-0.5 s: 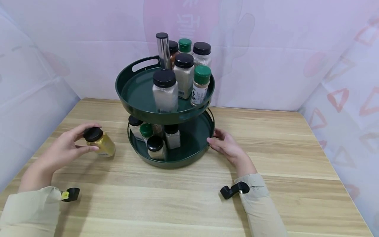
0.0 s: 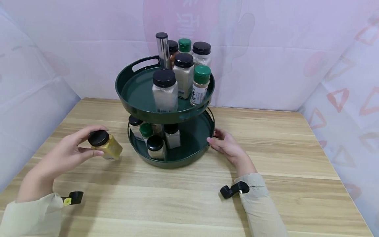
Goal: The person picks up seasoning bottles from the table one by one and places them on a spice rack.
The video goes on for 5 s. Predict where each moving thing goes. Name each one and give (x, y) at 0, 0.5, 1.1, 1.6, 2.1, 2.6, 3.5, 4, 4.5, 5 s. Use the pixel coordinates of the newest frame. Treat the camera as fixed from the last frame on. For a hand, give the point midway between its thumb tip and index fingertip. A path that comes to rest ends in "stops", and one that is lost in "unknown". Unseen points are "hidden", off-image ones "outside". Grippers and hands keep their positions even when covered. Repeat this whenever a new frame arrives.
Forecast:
yellow spice jar with black lid: (107, 145) (119, 153) (138, 163) (153, 159) (170, 151) (178, 145) (187, 140) (189, 141) (187, 142) hidden
left hand: (101, 142) (115, 150) (134, 160) (148, 158) (165, 150) (176, 143) (187, 137) stops

